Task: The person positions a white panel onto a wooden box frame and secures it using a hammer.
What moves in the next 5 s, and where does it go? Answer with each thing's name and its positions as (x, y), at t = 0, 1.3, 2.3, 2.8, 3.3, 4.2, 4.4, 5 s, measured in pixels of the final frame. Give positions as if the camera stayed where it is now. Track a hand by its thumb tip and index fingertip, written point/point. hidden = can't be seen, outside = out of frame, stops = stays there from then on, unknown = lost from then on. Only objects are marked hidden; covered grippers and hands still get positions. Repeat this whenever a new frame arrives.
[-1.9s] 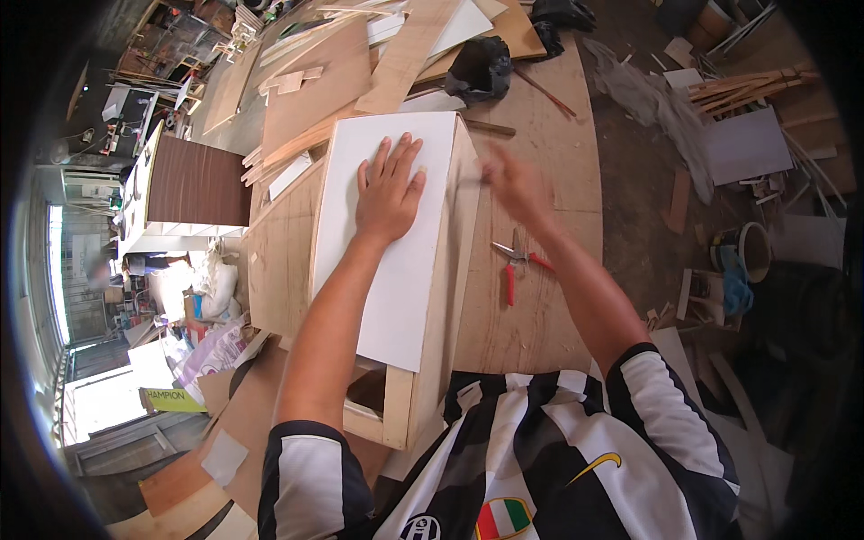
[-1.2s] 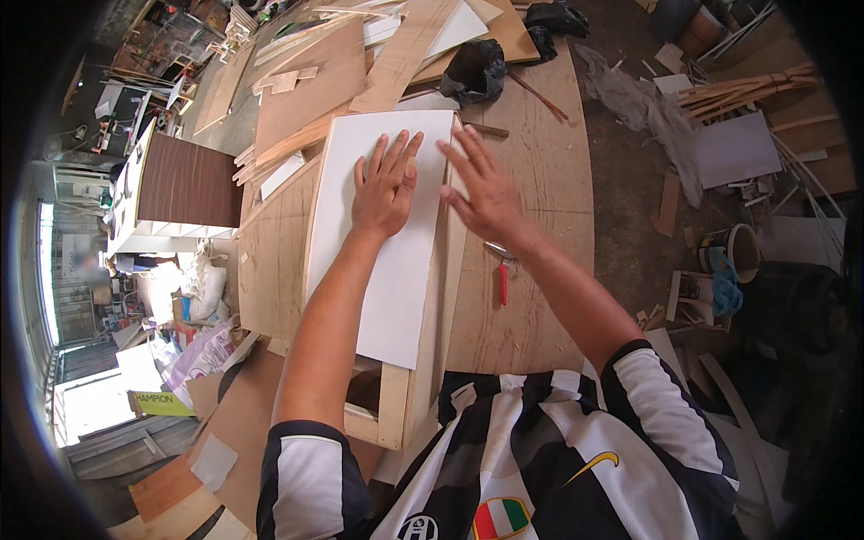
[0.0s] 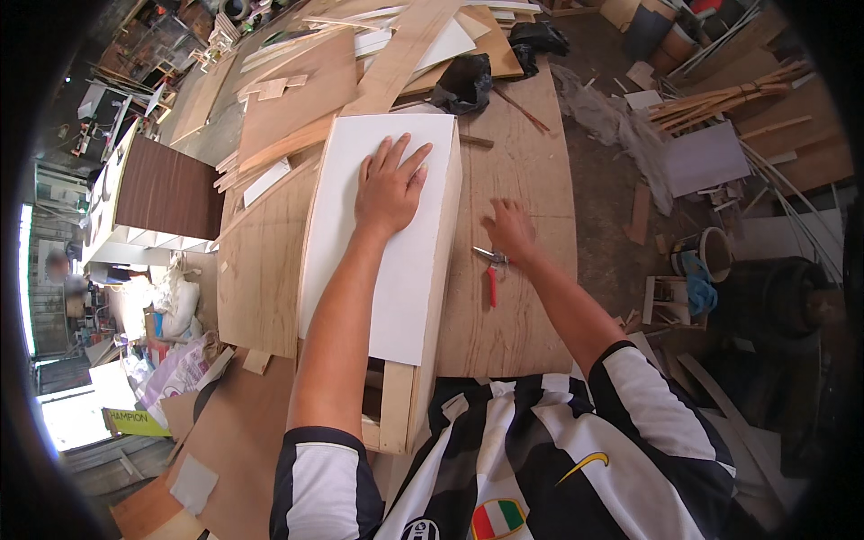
small utility knife: hidden (438, 235) (440, 207) (446, 161) (427, 252) (421, 316) (422, 285) (426, 343)
right hand: (485, 215)/(494, 197) (439, 245)/(436, 231) (442, 222)/(438, 207) (447, 182)/(445, 166) (449, 255)/(437, 238) (441, 315)/(431, 302) (438, 294)/(432, 280) (446, 339)/(430, 328)

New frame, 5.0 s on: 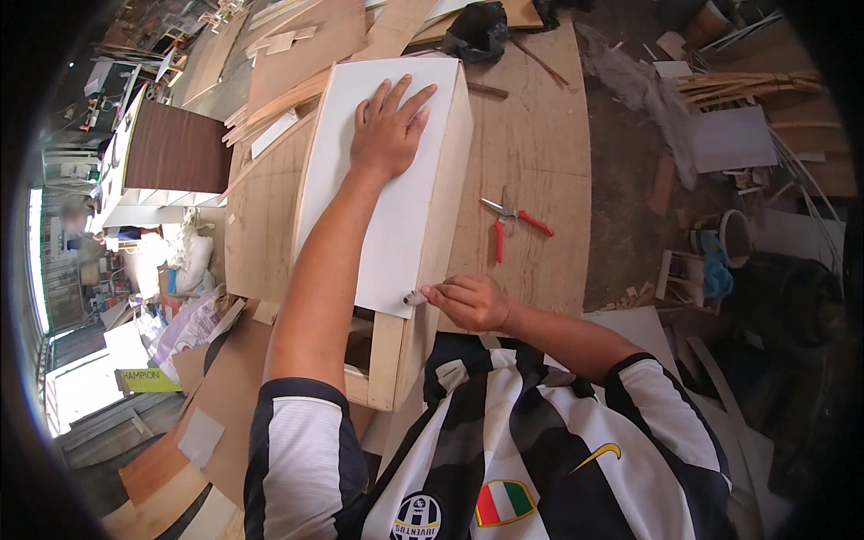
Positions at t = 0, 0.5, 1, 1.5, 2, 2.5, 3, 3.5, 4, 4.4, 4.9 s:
white panel: (378, 182) (381, 179) (374, 181) (368, 182) (366, 179) (365, 177) (363, 173) (365, 176) (371, 165) (371, 157) (371, 158)
small utility knife: (423, 296) (531, 202) (495, 178) stops
left hand: (423, 116)/(430, 90) (432, 114)/(431, 88) (415, 109)/(403, 85) (449, 204)/(400, 185) (428, 208)/(393, 188) (422, 217)/(380, 203) (424, 203)/(378, 199) (414, 162)/(366, 181) (420, 117)/(379, 119) (422, 118)/(379, 119) (428, 106)/(380, 111)
right hand: (444, 292)/(426, 280) (532, 202)/(536, 203) (431, 85)/(431, 53) (426, 84)/(425, 53) (427, 94)/(421, 57) (434, 113)/(412, 69) (436, 106)/(410, 63) (444, 109)/(433, 75) (451, 78)/(439, 71) (479, 76)/(467, 69) (480, 72)/(480, 63)

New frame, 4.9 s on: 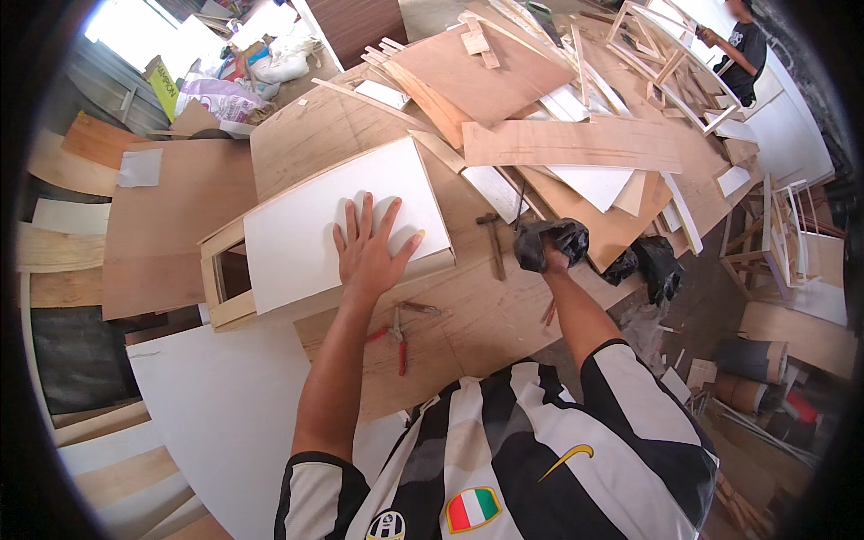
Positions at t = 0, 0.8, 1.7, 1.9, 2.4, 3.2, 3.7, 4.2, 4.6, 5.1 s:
small nail: hidden (536, 240) hidden hidden hidden hidden hidden hidden hidden (443, 221)
left hand: (416, 239)/(394, 202) (432, 260)/(409, 204) (428, 251)/(409, 204) (415, 237)/(400, 199) (422, 253)/(413, 208) (422, 246)/(414, 205) (418, 241)/(411, 201) (417, 239)/(413, 199) (419, 243)/(413, 205) (422, 249)/(430, 219)
right hand: (536, 236)/(549, 229) (537, 228)/(535, 230) (460, 224)/(461, 224) (462, 223)/(462, 221) (453, 228)/(453, 227) (469, 219)/(470, 216) (462, 225)/(465, 222) (465, 224)/(468, 221) (464, 224)/(465, 221) (447, 223)/(451, 220)

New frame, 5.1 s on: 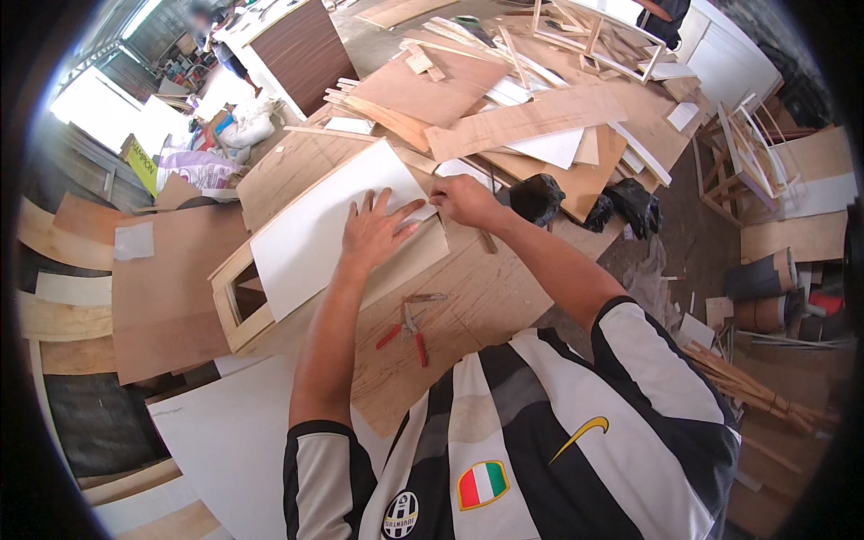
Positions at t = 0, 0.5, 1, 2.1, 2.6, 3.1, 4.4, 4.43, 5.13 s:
wooden-handled hammer: (486, 239) (486, 239) (486, 239) (486, 239) (486, 239) (482, 226) (478, 216) (478, 217) (461, 212)
right hand: (433, 202)/(436, 199) (437, 208)/(438, 206) (431, 206)/(435, 203) (438, 212)/(437, 203) (440, 200)/(448, 193) (486, 245)/(495, 233) (493, 232)/(495, 222) (492, 233)/(494, 221) (484, 229)/(484, 209)

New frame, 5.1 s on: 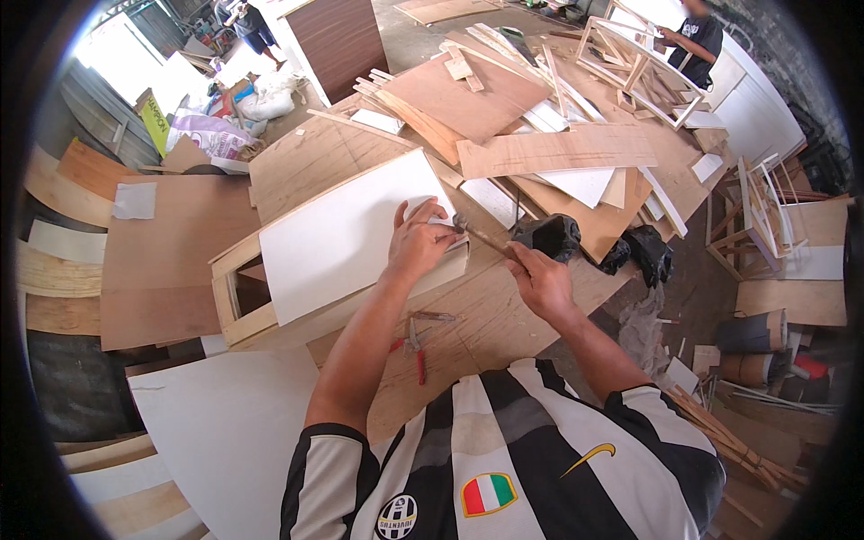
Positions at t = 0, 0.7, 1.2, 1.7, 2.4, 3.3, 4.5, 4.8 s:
left hand: (459, 240)/(457, 234) (448, 226)/(449, 216) (443, 223)/(451, 206) (440, 226)/(452, 208) (444, 223)/(451, 209) stops

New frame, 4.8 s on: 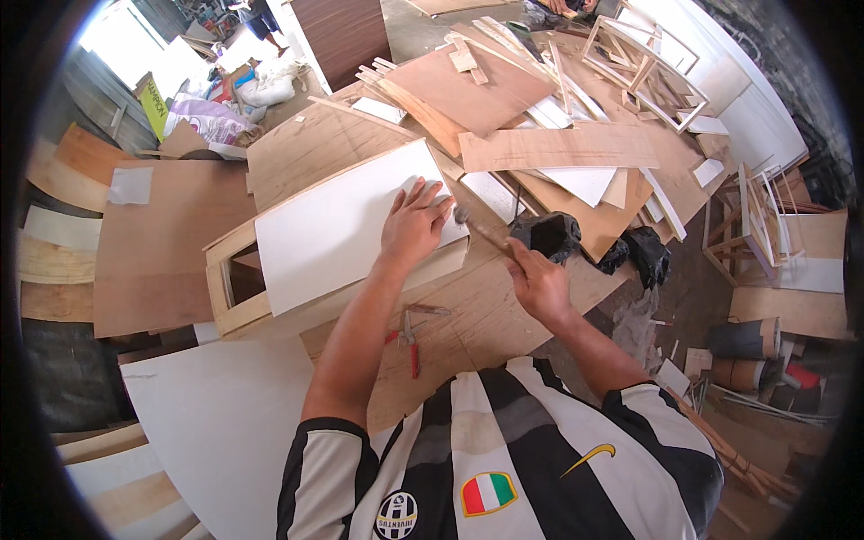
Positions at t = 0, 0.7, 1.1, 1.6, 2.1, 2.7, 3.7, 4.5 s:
wooden-handled hammer: (493, 239) (490, 243) (491, 238) (491, 241) (511, 238) (510, 280) stops
left hand: (445, 215)/(451, 202) (443, 214)/(450, 202) (440, 216)/(449, 202) (443, 214)/(449, 201) (444, 214)/(446, 202) (355, 261)/(341, 241) (295, 301)/(276, 269) (311, 326)/(284, 294)
right hand: (507, 262)/(510, 240) (506, 264)/(508, 240) (505, 265)/(506, 239) (506, 266)/(508, 242) (514, 261)/(519, 243) (512, 286)/(518, 283) (449, 232)/(465, 195) (448, 212)/(455, 177)

